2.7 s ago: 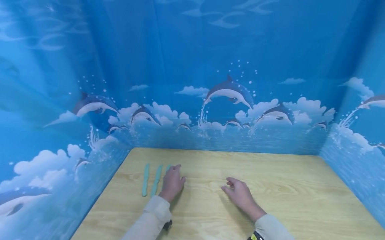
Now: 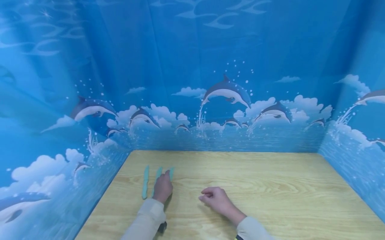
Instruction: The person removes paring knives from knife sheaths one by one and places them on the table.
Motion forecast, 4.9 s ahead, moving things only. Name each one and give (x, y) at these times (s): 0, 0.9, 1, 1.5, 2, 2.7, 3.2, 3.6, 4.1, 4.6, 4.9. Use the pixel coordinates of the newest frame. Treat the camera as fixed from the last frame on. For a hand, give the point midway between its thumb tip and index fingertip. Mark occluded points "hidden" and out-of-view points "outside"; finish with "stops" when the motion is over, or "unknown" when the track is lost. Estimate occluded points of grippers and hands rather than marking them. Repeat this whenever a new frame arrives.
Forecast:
paring knife with mint green handle: hidden hidden hidden (173, 185) (183, 182) (193, 183) (198, 185) (201, 186) (202, 186) stops
mint green knife sheath: (171, 173) (172, 172) (172, 171) (176, 170) (184, 162) (192, 161) (196, 163) (199, 164) (201, 164) stops
left hand: (168, 177) (166, 173) (165, 172) (170, 172) (178, 169) (188, 171) (192, 173) (194, 171) (196, 171) (196, 168) (198, 167)

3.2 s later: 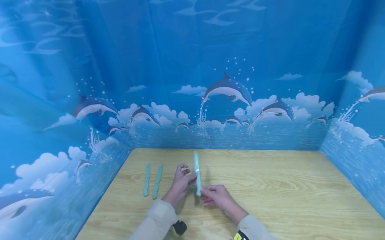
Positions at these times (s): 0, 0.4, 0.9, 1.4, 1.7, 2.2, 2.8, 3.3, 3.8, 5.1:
paring knife with mint green handle: (199, 183) (201, 183) (203, 184) (203, 184) (204, 185) (202, 188) (202, 189) (204, 191) (204, 193) (207, 196)
mint green knife sheath: (196, 161) (199, 162) (201, 162) (201, 163) (202, 165) (199, 168) (200, 169) (200, 169) (202, 170) (204, 175)
left hand: (193, 171) (194, 169) (196, 169) (196, 166) (198, 165) (198, 166) (199, 166) (199, 168) (201, 169) (204, 172)
right hand: (200, 191) (200, 191) (202, 192) (202, 193) (203, 194) (202, 198) (202, 200) (204, 191) (201, 198) (204, 198)

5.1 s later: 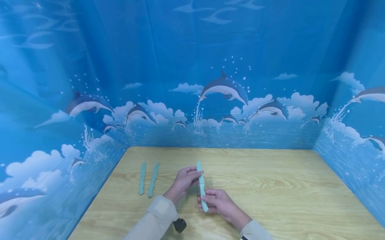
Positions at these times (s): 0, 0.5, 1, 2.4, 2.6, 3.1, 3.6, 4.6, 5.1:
right hand: (200, 197) (201, 200) (202, 201) (201, 203) (201, 204) stops

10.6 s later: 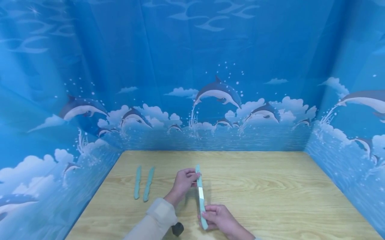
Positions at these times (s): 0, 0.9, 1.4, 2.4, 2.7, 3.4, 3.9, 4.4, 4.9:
paring knife with mint green handle: (202, 204) (200, 203) (200, 203) (206, 203) (207, 201) (209, 198) (212, 196) (217, 194) (224, 193)
mint green knife sheath: (199, 176) (196, 173) (194, 171) (192, 173) (193, 175) (197, 179) (203, 183) (208, 184) (213, 186)
left hand: (198, 172) (195, 169) (193, 168) (192, 171) (193, 172) (197, 178) (202, 181) (206, 182) (212, 185)
right hand: (200, 213) (198, 213) (199, 213) (204, 213) (205, 211) (208, 207) (210, 204) (215, 202) (222, 201)

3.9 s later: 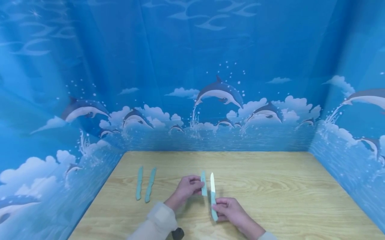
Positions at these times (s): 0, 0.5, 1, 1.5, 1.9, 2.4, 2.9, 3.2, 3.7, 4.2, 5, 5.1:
paring knife with mint green handle: (214, 197) (218, 195) (225, 194) (233, 191) (238, 191) (246, 193) (250, 196) (250, 196) (251, 198) stops
mint green knife sheath: (204, 184) (210, 185) (215, 187) (220, 188) (223, 190) (230, 194) (236, 198) (237, 199) (241, 202) stops
left hand: (203, 182) (208, 183) (213, 186) (218, 187) (221, 188) (228, 192) (234, 197) (235, 198) (240, 201) stops
right hand: (212, 205) (217, 203) (224, 202) (231, 200) (237, 200) (246, 201) (249, 204) (250, 205) (251, 207) stops

